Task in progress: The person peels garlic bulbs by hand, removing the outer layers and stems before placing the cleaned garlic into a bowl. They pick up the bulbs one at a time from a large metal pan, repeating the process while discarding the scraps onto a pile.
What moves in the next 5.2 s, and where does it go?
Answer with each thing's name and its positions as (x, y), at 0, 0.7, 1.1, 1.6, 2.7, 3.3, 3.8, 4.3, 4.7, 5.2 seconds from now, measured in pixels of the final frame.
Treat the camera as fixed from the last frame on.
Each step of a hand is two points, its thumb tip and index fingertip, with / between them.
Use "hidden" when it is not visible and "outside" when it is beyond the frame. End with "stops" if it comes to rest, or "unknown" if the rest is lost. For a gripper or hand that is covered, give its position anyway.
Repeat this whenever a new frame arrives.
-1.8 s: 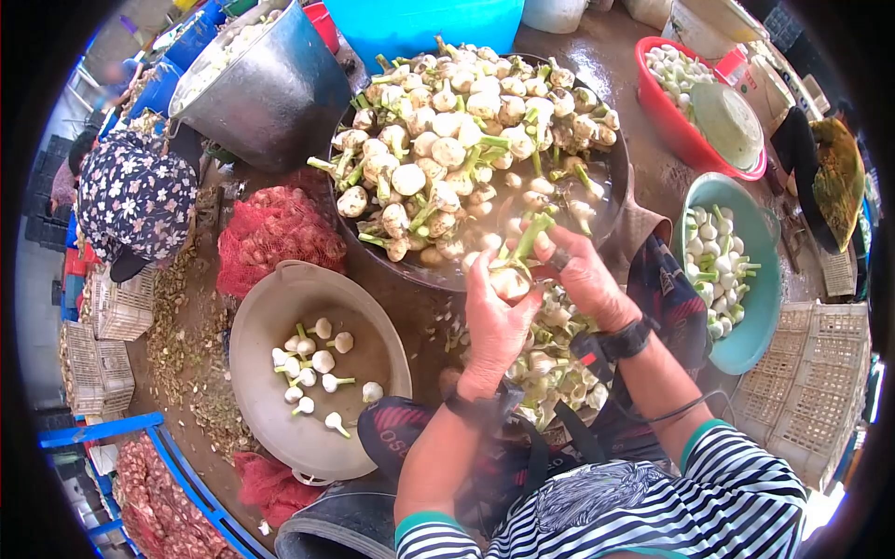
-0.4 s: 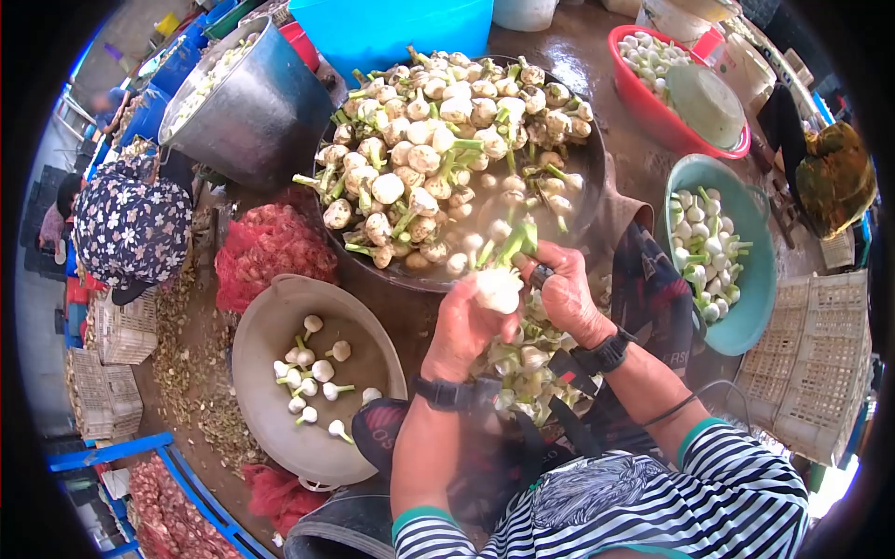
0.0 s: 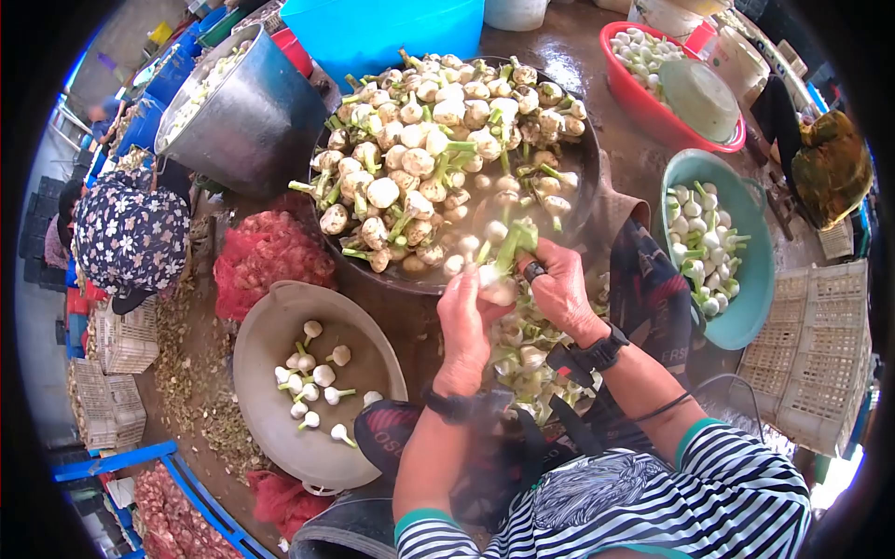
garlic bulb with green stem: (498, 284) (493, 264) (493, 263) (495, 273) (501, 263) (523, 284) (557, 226) (514, 255) (545, 248) (524, 257)
small paring knife: hidden (542, 262) (528, 272) (531, 267) hidden hidden hidden hidden (510, 280) hidden
left hand: (473, 266)/(483, 260) (462, 273)/(483, 247) (486, 276)/(486, 246) (506, 290)/(486, 249) (493, 279)/(481, 241) (512, 290)/(509, 270) (494, 293)/(493, 296) (512, 280)/(507, 276) (473, 275)/(483, 284) (516, 278)/(513, 250)
right hand: (523, 256)/(517, 250) (570, 243)/(559, 237) (542, 265)/(533, 238) (545, 252)/(537, 243) (515, 283)/(504, 240) (519, 288)/(506, 257) (596, 208)/(569, 200) (541, 248)/(529, 238) (580, 234)/(551, 231) (561, 248)/(532, 228)

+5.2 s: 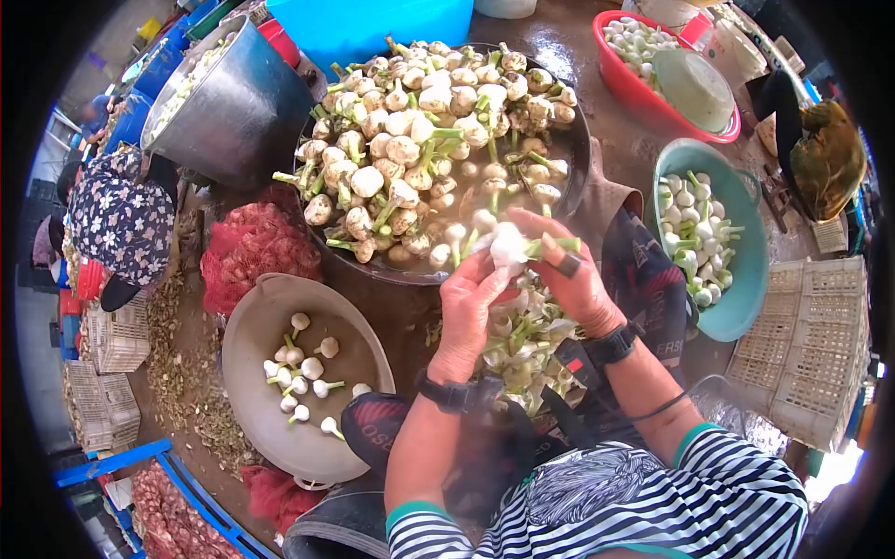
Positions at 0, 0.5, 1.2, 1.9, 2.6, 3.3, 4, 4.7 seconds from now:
garlic bulb with green stem: (510, 247) (510, 256) (531, 256) hidden hidden hidden hidden hidden
garlic bulb with long green stem: hidden hidden hidden hidden (482, 227) (485, 238) (479, 248) (490, 252)
left hand: (502, 268)/(499, 240) (506, 274)/(506, 269) (488, 275)/(498, 275) (517, 289)/(512, 274) (502, 252)/(466, 233) (504, 262)/(465, 237) (499, 269)/(455, 244) (514, 269)/(444, 228)
right hand: (548, 237)/(519, 217) (534, 258)/(515, 231) (566, 234)/(536, 223) (628, 189)/(617, 158) (483, 194)/(472, 209) (507, 223)/(495, 208) (542, 225)/(521, 207) (510, 236)/(503, 236)

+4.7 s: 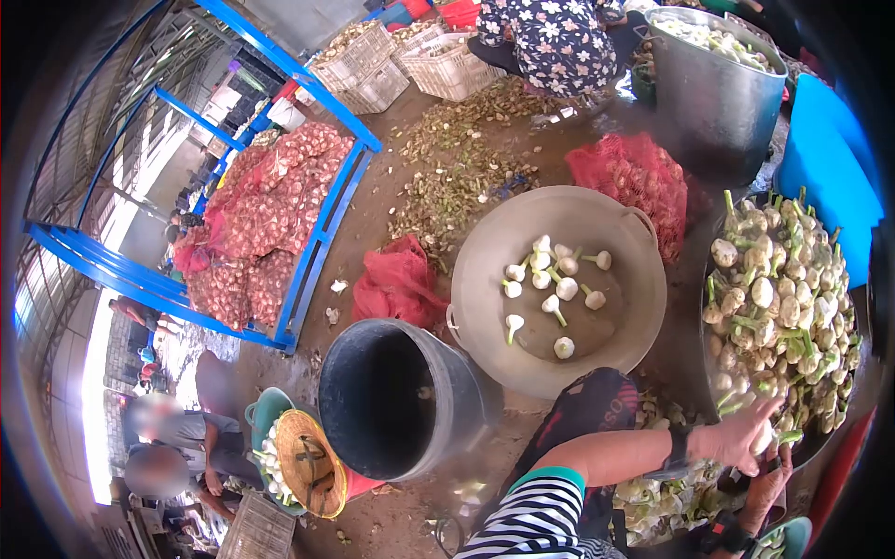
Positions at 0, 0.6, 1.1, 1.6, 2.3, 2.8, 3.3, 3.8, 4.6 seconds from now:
garlic bulb with long green stem: (764, 437) (769, 417) (780, 413) (768, 434) (767, 435) (757, 476) (764, 440) (783, 468) hidden
small paring knife: hidden hidden (750, 450) (766, 460) (763, 467) hidden hidden hidden hidden
left hand: (753, 459)/(774, 395) (765, 440)/(766, 426) (777, 410)/(786, 410) (769, 433)/(778, 430) (767, 431)/(771, 432) (763, 468)/(763, 473) (762, 416)/(763, 422) (741, 460)/(729, 461) (710, 487)/(720, 478)
right hand: (775, 446)/(770, 438) (769, 450)/(772, 435) (740, 475)/(744, 455) (769, 461)/(783, 446) (766, 471)/(775, 462) (768, 441)/(777, 424) (762, 456)/(782, 431) (795, 479)/(795, 457) unknown

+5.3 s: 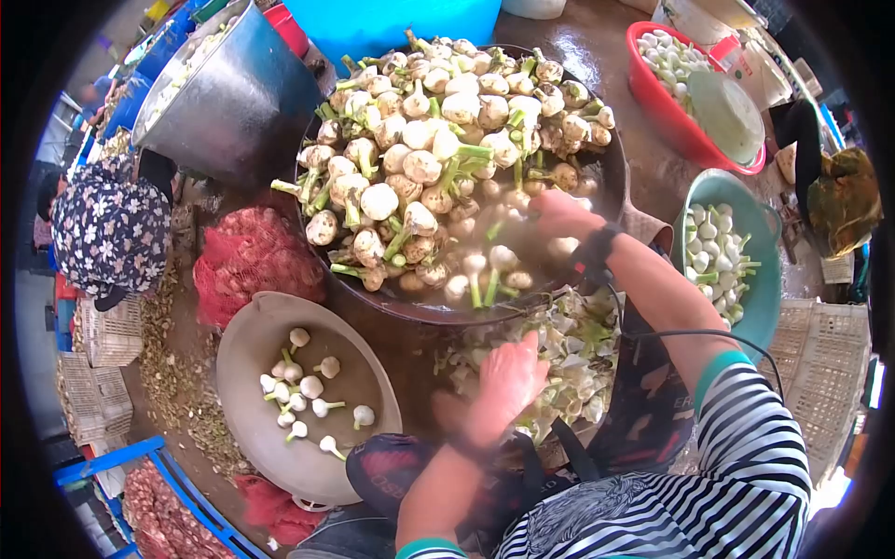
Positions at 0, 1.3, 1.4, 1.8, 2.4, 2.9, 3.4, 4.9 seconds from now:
garlic bulb with green stem: hidden (549, 340) (547, 340) (540, 353) (545, 342) (536, 361) (540, 336) (532, 315)
small paring knife: hidden hidden hidden (596, 338) hidden hidden hidden (563, 350)
left hand: (544, 361)/(531, 340) (571, 354)/(541, 314) (570, 360)/(538, 315) (519, 337)/(553, 316) (532, 327)/(537, 314) (514, 331)/(534, 339) (503, 312)/(530, 309) (533, 336)/(521, 292)
right hand: (540, 224)/(534, 219) (574, 340)/(563, 304) (573, 335)/(561, 313) (592, 342)/(584, 329) (563, 316)/(556, 307) (571, 353)/(560, 339) (587, 336)/(576, 339) (579, 344)/(567, 323)

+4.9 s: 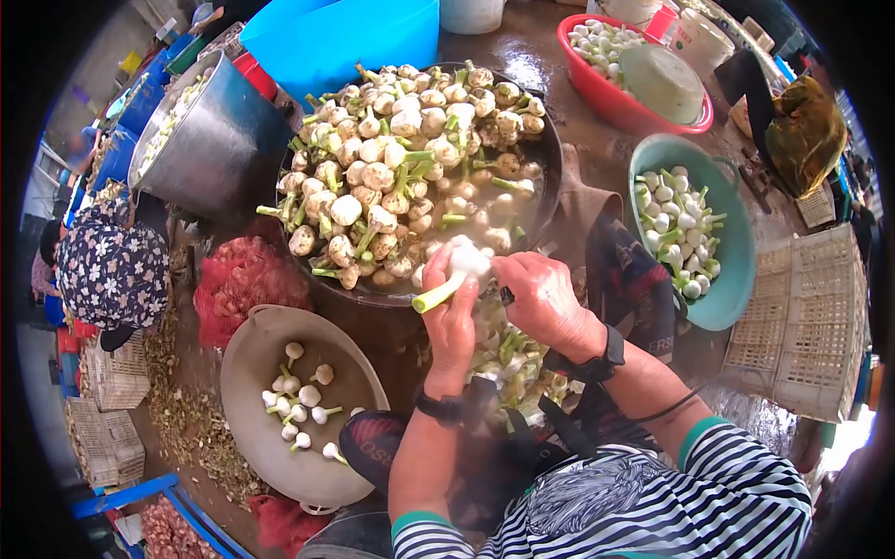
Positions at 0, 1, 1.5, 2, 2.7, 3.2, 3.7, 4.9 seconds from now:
garlic bulb with green stem: hidden hidden hidden (461, 267) (467, 266) (457, 254) (456, 264) (482, 279)
small paring knife: (501, 292) hidden hidden hidden hidden hidden (508, 286) (524, 276)
left hand: (469, 281)/(453, 247) (488, 275)/(493, 268) (479, 272)/(470, 259) (486, 274)/(446, 242) (491, 282)/(452, 242) (452, 266)/(458, 252) (440, 273)/(455, 247) (486, 278)/(492, 265)
right hand: (515, 285)/(497, 266) (571, 180)/(560, 163) (472, 193)/(474, 195) (457, 239)/(451, 241) (485, 249)/(480, 250) (489, 251)/(476, 251) (525, 288)/(510, 280) (523, 273)/(502, 253)

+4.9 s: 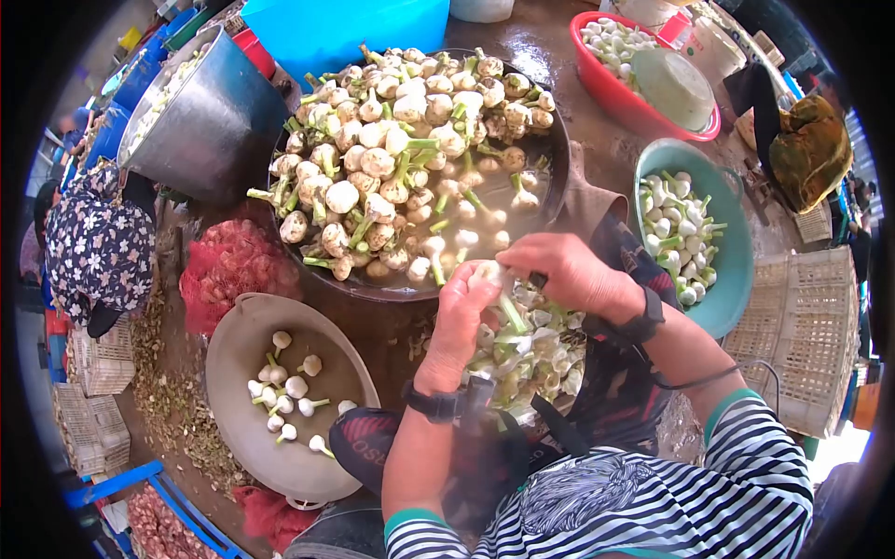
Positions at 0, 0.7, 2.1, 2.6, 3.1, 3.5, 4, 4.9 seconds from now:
garlic bulb with green stem: (488, 281) (511, 299) hidden hidden (487, 326) (493, 323) (492, 330) (491, 345)
garlic bulb with short green stem: (524, 200) (524, 200) (465, 261) (487, 269) (496, 268) (499, 265) (480, 260) (512, 278)
left hand: (494, 281)/(499, 266) (524, 310)/(499, 247) (500, 274)/(466, 249) (507, 283)/(471, 250) (453, 265)/(499, 260) (494, 282)/(492, 247) (499, 269)/(459, 242) (498, 313)/(503, 249)
right hand: (531, 276)/(511, 255) (523, 244)/(510, 227) (477, 239)/(469, 241) (508, 250)/(492, 242) (513, 251)/(505, 251) (529, 242)/(519, 239) (510, 271)/(502, 264) (541, 262)/(532, 256)

